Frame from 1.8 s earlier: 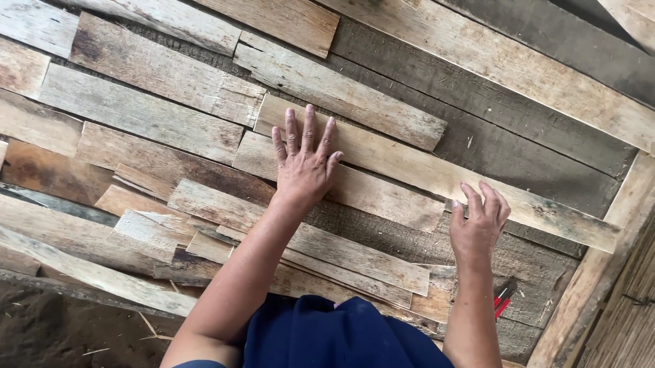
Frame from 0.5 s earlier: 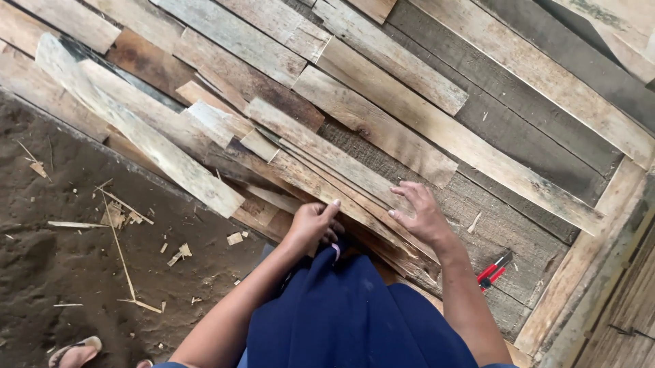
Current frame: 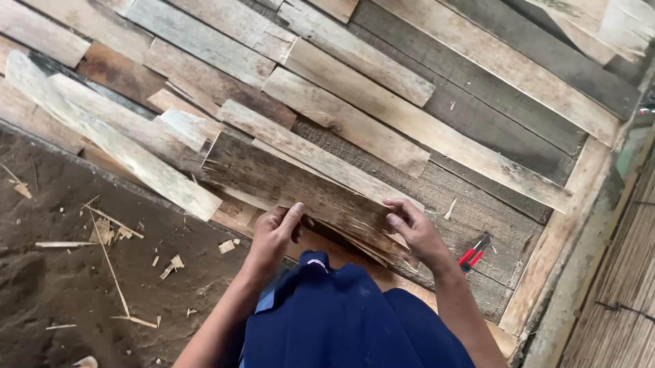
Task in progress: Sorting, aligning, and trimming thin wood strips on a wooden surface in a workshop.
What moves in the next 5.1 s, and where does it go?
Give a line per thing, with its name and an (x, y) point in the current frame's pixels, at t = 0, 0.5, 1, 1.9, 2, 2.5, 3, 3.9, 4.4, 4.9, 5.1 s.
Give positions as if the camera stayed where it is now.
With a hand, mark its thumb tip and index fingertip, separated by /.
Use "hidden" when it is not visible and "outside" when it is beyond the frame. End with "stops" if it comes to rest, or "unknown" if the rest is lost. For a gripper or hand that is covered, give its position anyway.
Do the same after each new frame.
orange strip with a split end: hidden hidden hidden hidden hidden hidden hidden (311, 154) (308, 167) (332, 141) (376, 123)
brown grained wood strip: hidden hidden hidden hidden hidden hidden hidden (278, 154) (244, 150) (282, 106) (282, 106)
short dark speckled strip: (302, 194) (331, 222) (339, 235) (351, 238) (350, 237) (352, 235) hidden hidden hidden hidden hidden
peach strip with a green streak: (319, 155) (318, 153) (310, 160) (358, 189) (361, 188) (385, 198) (383, 184) stops
left hand: (302, 206)/(308, 228) (340, 238)/(335, 257) (349, 251)/(345, 269) (352, 255)/(344, 273) (348, 249)/(341, 263) (317, 245)/(305, 263) (302, 214)/(299, 215) (327, 219)/(324, 185) (334, 197)/(338, 187) (340, 169)/(328, 158) (369, 117)/(367, 130)
right hand: (391, 218)/(384, 205) (373, 212)/(373, 200) (356, 202)/(354, 182) (387, 216)/(396, 206) (391, 217)/(399, 212) (383, 230)/(393, 217) (366, 218)/(362, 191) (365, 225)/(362, 201) (370, 226)/(376, 197) (438, 189)/(442, 192) (451, 189)/(469, 179)

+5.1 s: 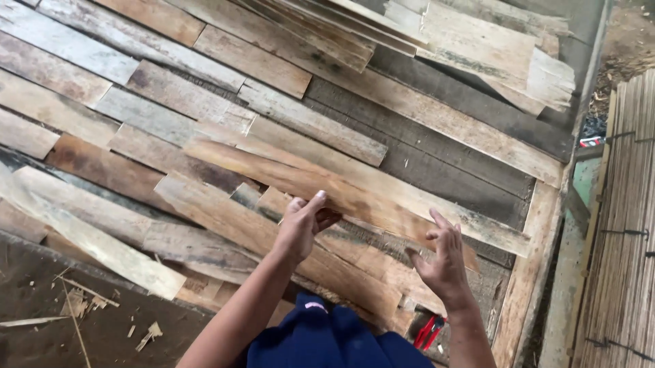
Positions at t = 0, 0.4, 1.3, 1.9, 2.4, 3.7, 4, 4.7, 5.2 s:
orange strip with a split end: (333, 196) (394, 146) (410, 132) (408, 130) stops
left hand: (325, 193)/(324, 205) (379, 138)/(370, 147) (373, 111)/(366, 91) (370, 117)/(366, 98) (371, 116)/(365, 97) (370, 117)/(365, 96) (371, 115)/(366, 95) (367, 115)/(359, 95) (344, 143)/(327, 122)
right hand: (411, 252)/(425, 243) (428, 193)/(441, 166) (442, 174)/(449, 147) (436, 161)/(442, 141) (437, 159)/(443, 140) (434, 156)/(443, 140) (435, 154)/(443, 138) (425, 156)/(437, 140) (386, 163)/(388, 155)

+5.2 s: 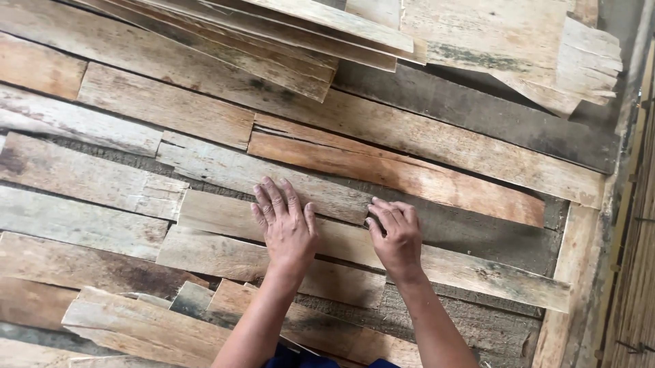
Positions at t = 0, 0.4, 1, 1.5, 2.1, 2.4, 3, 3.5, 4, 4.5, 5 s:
brown grained wood strip: (179, 335) (179, 335) (179, 335) outside (298, 355) outside (566, 288) (538, 255) (506, 245) (497, 238) (502, 236)
left hand: (310, 205)/(284, 180) (312, 206)/(286, 181) (319, 247)/(303, 216) outside outside outside/(356, 364) (351, 232)/(361, 202) (372, 226)/(374, 204) (372, 225)/(373, 203) (376, 220)/(375, 199) (377, 221)/(375, 200)
right hand: (369, 219)/(371, 210) (369, 214)/(370, 205) (377, 242)/(376, 234) outside/(308, 362) outside outside (525, 274)/(528, 274) (506, 249)/(508, 260) (544, 284)/(545, 282) (553, 259)/(573, 264) (540, 257)/(561, 258)

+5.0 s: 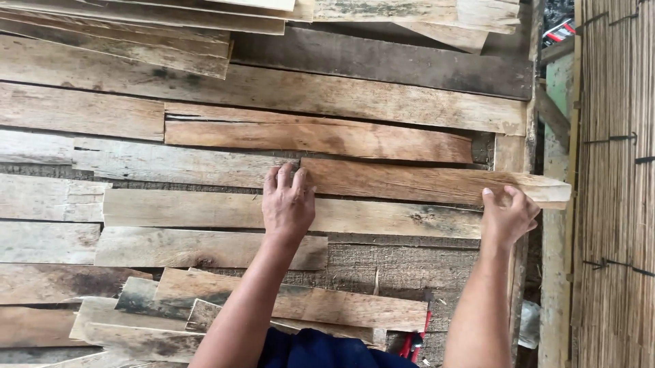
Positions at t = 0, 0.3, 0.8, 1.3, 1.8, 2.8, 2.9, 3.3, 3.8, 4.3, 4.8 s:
red utility knife: (412, 344) (412, 344) (412, 344) (407, 346) (442, 335) (515, 233) (508, 223) (492, 202) (491, 204) (496, 219) (500, 226)
brown grained wood strip: (435, 184) (435, 184) (432, 190) (432, 190) (432, 190) (423, 188) (422, 189) stops
left hand: (313, 192)/(304, 172) (312, 191)/(303, 171) (309, 205)/(304, 187) (352, 346)/(355, 337) (374, 332)/(380, 314) (492, 208)/(490, 179) (491, 207)/(490, 179) (488, 205)/(493, 178) (485, 205)/(490, 179) stops
right hand: (484, 199)/(503, 196) (485, 197)/(503, 195) (489, 243)/(495, 238) (406, 356)/(429, 341) (429, 363)/(437, 344) (524, 226)/(523, 224) (516, 217)/(519, 214) (502, 210)/(512, 182) (505, 206)/(509, 180) (507, 225)/(511, 198) (512, 235)/(517, 205)

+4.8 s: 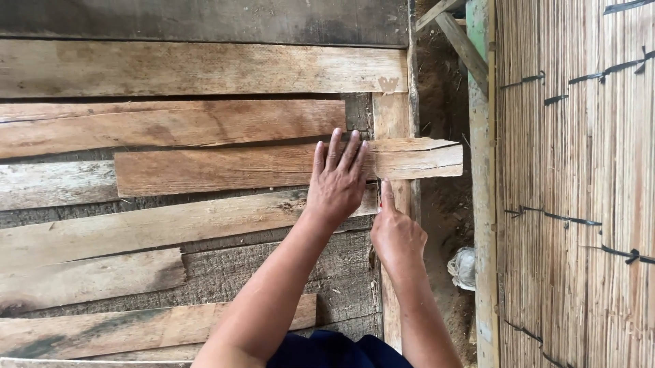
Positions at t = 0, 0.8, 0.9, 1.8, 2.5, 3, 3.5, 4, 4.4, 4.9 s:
long pale strip with a dark stain: (172, 223) (172, 223) (172, 223) (172, 223) (172, 223) (172, 223) (172, 223) (172, 223) (172, 223) (157, 223)
red utility knife: (380, 199) (382, 172) (381, 171) (377, 200) (454, 178) (456, 171) (478, 182) (377, 161) (480, 234) (418, 295)
brown grained wood strip: (289, 166) (289, 164) (289, 163) (288, 167) (284, 166) (261, 167) (243, 168) (238, 167) (242, 170) (251, 167)
short pale wood offcut: hidden hidden hidden hidden hidden (450, 147) (480, 164) (468, 222) (457, 273) (394, 349)
thin pointed wood sliver: hidden hidden hidden hidden hidden (400, 150) (342, 147) (349, 143) (475, 178) (423, 264)
left hand: (365, 176)/(365, 146) (365, 175)/(366, 144) (366, 175)/(366, 144) (363, 177)/(364, 146) (363, 177)/(366, 144) (363, 178)/(364, 147) (363, 177)/(366, 150) (364, 181)/(366, 151) (364, 179)/(365, 146) (385, 251)/(384, 217)
right hand: (381, 212)/(386, 175) (380, 176)/(384, 143) (380, 176)/(384, 142) (377, 209)/(382, 177) (462, 150)/(458, 142) (421, 159)/(424, 147) (450, 154)/(455, 149) (360, 161)/(364, 153) (449, 207)/(464, 205) (388, 268)/(392, 254)

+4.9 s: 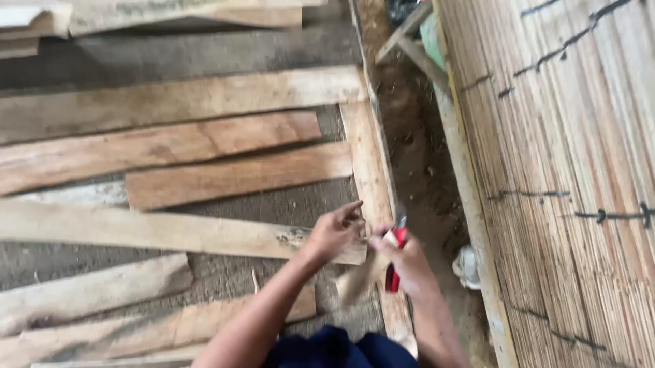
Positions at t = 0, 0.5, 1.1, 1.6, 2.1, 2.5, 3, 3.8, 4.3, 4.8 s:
long pale strip with a dark stain: (164, 231) (160, 224) (160, 224) (160, 224) (160, 224) (160, 224) (160, 224) (160, 224) (161, 226) (179, 233)
red utility knife: (396, 256) (413, 242) (399, 272) (375, 347) (402, 326) (454, 323) outside outside (316, 274) (297, 249)
short pale wood offcut: (363, 274) (354, 242) (344, 273) outside (391, 348) (458, 354) outside outside hidden hidden
thin pointed wood sliver: (406, 239) (384, 308) (384, 308) (384, 308) (367, 308) (442, 296) hidden hidden hidden hidden
left hand: (365, 225)/(362, 198) (343, 249)/(348, 235) (318, 248)/(313, 223) (338, 324)/(336, 298) (322, 335)/(323, 317) (289, 335)/(288, 315) outside outside (287, 343)/(293, 324) (172, 291)/(163, 274)
right hand: (370, 239)/(374, 230) (387, 233)/(395, 214) (377, 259)/(387, 244) (360, 361)/(364, 328) (385, 328)/(394, 315) (431, 327)/(447, 322) (403, 353)/(407, 353) (443, 367)/(449, 367) (297, 279)/(300, 244) (285, 267)/(270, 225)

